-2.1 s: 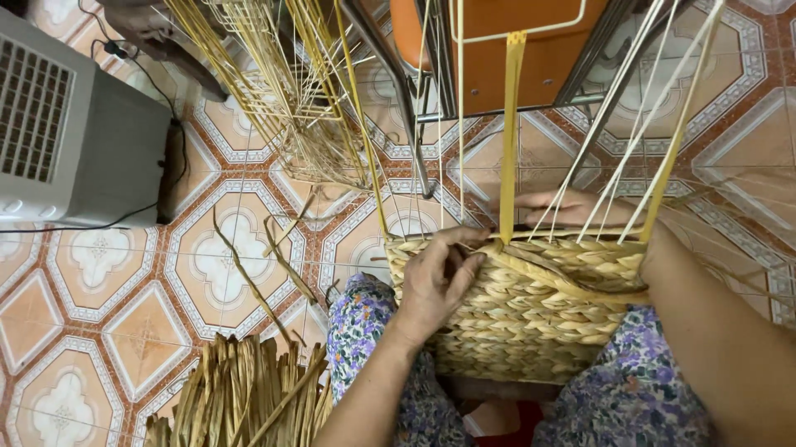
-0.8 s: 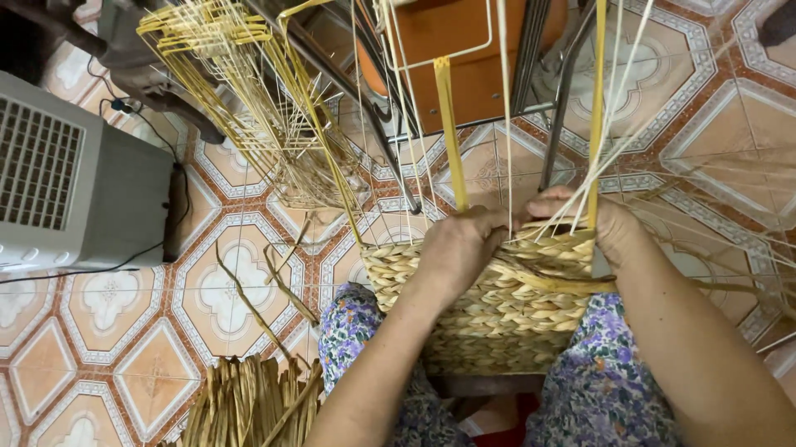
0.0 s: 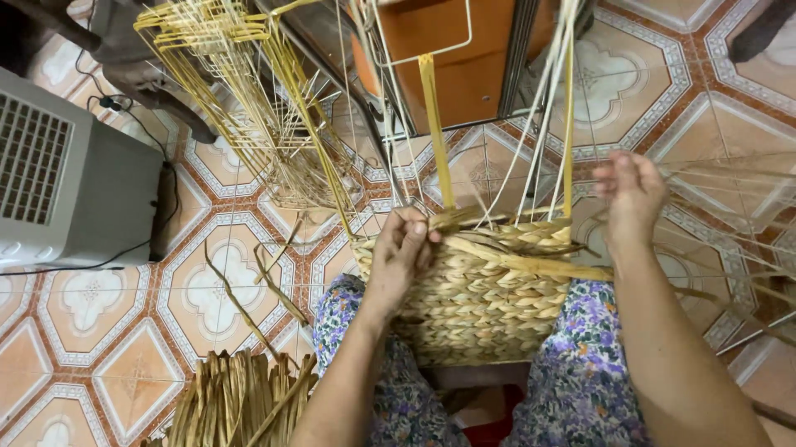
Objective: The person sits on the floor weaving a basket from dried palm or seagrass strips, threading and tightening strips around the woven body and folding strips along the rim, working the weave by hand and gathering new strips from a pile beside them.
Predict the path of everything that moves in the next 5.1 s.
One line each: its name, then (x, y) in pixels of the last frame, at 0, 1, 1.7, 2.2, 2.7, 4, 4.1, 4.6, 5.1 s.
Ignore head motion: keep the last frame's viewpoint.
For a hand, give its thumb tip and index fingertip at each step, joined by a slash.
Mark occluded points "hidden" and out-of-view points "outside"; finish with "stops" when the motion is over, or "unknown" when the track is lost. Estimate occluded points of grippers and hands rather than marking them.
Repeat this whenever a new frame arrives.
woven basket on wire frame: (473, 288) (456, 277) (472, 289) (478, 282) (471, 281) (468, 298) (466, 298) (466, 295) (461, 284)
left hand: (425, 223)/(429, 222) (504, 274)/(521, 258) (477, 242)/(478, 219) (471, 238)/(473, 230) (473, 220)/(478, 208) (493, 234)/(492, 232) (487, 225)/(482, 232) (487, 220)/(486, 222) (504, 225)/(512, 225)
right hand: (615, 160)/(605, 159) (532, 234)/(522, 221) (524, 248)/(515, 231) (501, 216)/(500, 208) (519, 275)/(499, 268) (559, 247)/(555, 232) (535, 246)/(531, 234) (566, 202)/(546, 203) (573, 239)/(573, 230)

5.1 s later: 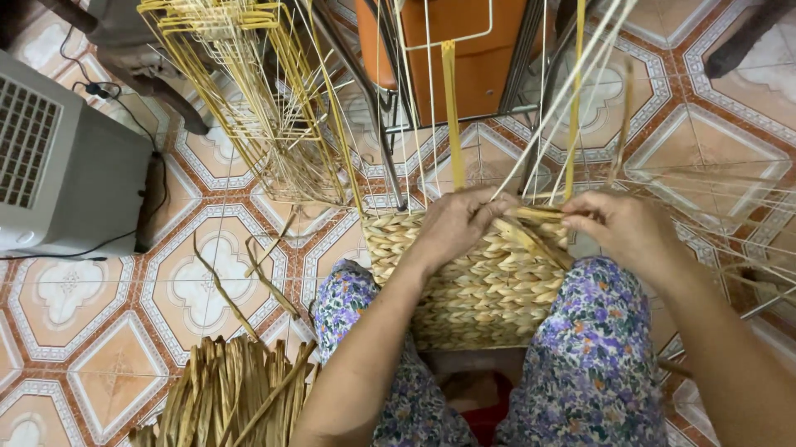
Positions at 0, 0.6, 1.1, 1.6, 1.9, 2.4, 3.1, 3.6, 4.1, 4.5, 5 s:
black scissors: hidden outside outside (650, 325) (566, 294) (543, 260) (540, 265) hidden hidden hidden hidden
left hand: (507, 212)/(513, 213) (456, 229)/(459, 219) (466, 229)/(473, 220) (511, 227)/(508, 207) (486, 200)/(484, 201) (485, 199)/(484, 195) (480, 196)/(480, 193) (489, 327)/(497, 316) (505, 191)/(504, 181) (489, 188)/(481, 194) (502, 188)/(492, 192)
right hand: (570, 227)/(568, 219) (769, 305)/(784, 292) unknown

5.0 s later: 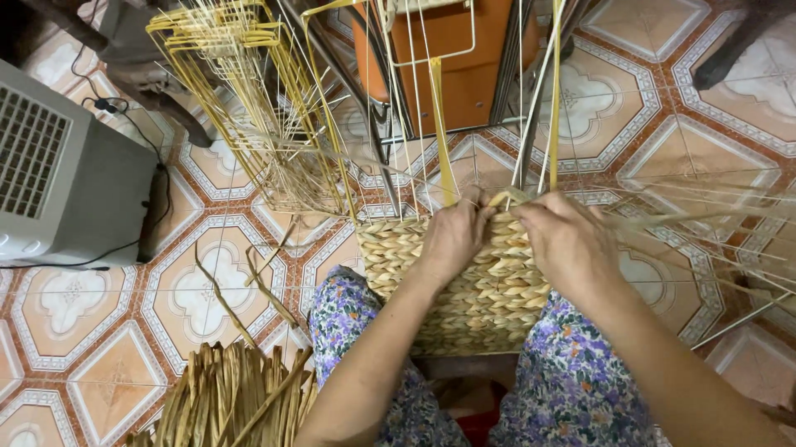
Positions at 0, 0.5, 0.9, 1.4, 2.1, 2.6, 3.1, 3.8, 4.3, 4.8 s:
left hand: (491, 206)/(481, 209) (487, 205)/(491, 212) (485, 209)/(496, 205) (496, 207)/(501, 215) (522, 225)/(517, 218) (504, 213)/(500, 221) (515, 215)/(517, 214) (506, 220)/(507, 215) (529, 206)/(528, 211) (530, 211)/(520, 211)
right hand: (520, 221)/(521, 212) (561, 178)/(555, 178) (574, 185)/(553, 184) (555, 224)/(568, 226) (573, 216)/(573, 213) (528, 200)/(519, 191) (564, 212)/(561, 181) (586, 227)/(592, 207) (603, 236)/(599, 226) (549, 211)/(552, 179)

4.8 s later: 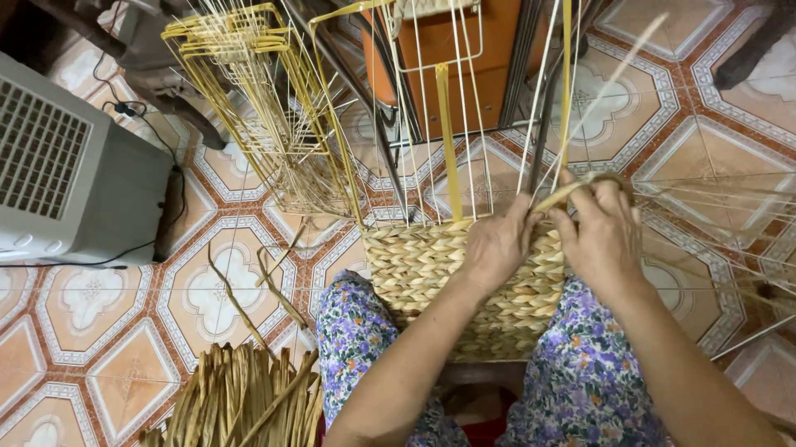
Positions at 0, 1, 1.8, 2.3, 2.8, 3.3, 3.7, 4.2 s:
left hand: (539, 213)/(528, 212) (551, 208)/(553, 210) (541, 206)/(545, 206) (545, 239)/(539, 234) (532, 237)/(531, 231) (527, 239)/(521, 234) (525, 239)/(524, 228) (506, 230)/(503, 217)
right hand: (559, 213)/(561, 180) (593, 225)/(596, 217) (630, 259)/(623, 234) (671, 211)/(657, 205) (574, 238)/(550, 223) (535, 220)/(522, 216) (565, 198)/(555, 216) (597, 185)/(584, 193)

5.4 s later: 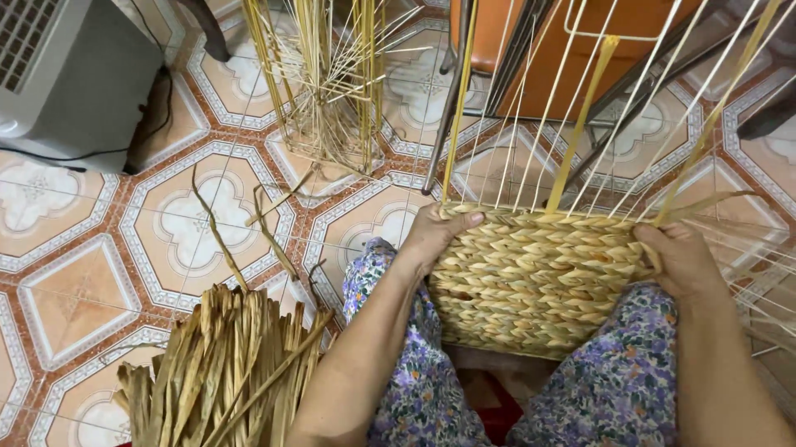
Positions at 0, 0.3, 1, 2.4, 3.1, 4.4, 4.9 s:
woven basket on wire frame: (532, 276) (533, 280) (530, 280) (555, 279) (545, 282) (560, 290) (550, 285)
left hand: (480, 219)/(481, 213) (459, 211)/(437, 184) (511, 225)/(494, 212) (683, 206)/(670, 205) (653, 224)/(634, 216) (595, 334)/(615, 345) (686, 235)/(679, 233)
right hand: (641, 229)/(634, 226) (646, 232)/(641, 235) (642, 235)/(635, 236) (658, 254)/(654, 240) (644, 221)/(653, 209) (662, 230)/(658, 218) (667, 216)/(663, 209)

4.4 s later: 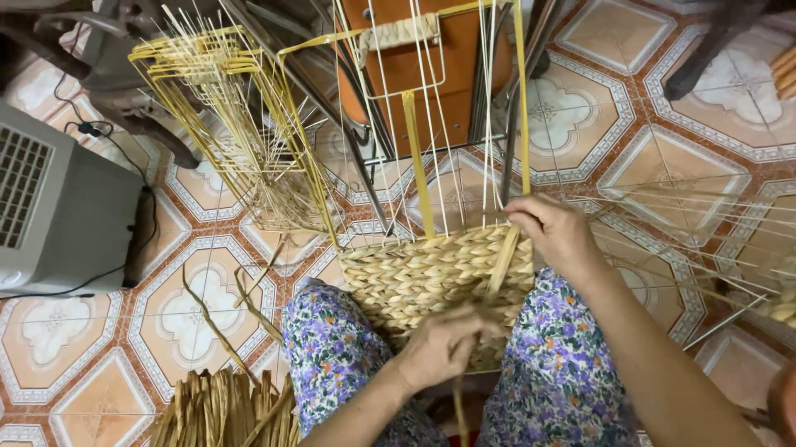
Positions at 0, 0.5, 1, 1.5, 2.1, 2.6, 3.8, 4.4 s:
left hand: (476, 327)/(492, 332) (516, 219)/(514, 218) (464, 227)/(450, 228) (473, 263)/(475, 255) (489, 216)/(485, 215) (461, 219)/(484, 212) (458, 229)/(445, 212) (485, 230)/(483, 228)
right hand: (510, 218)/(505, 209) (523, 204)/(518, 199) (514, 206)/(514, 199) (539, 200)/(528, 186) (505, 209)/(505, 202) (499, 209)/(493, 201) (481, 225)/(483, 219) (495, 212)/(491, 207)

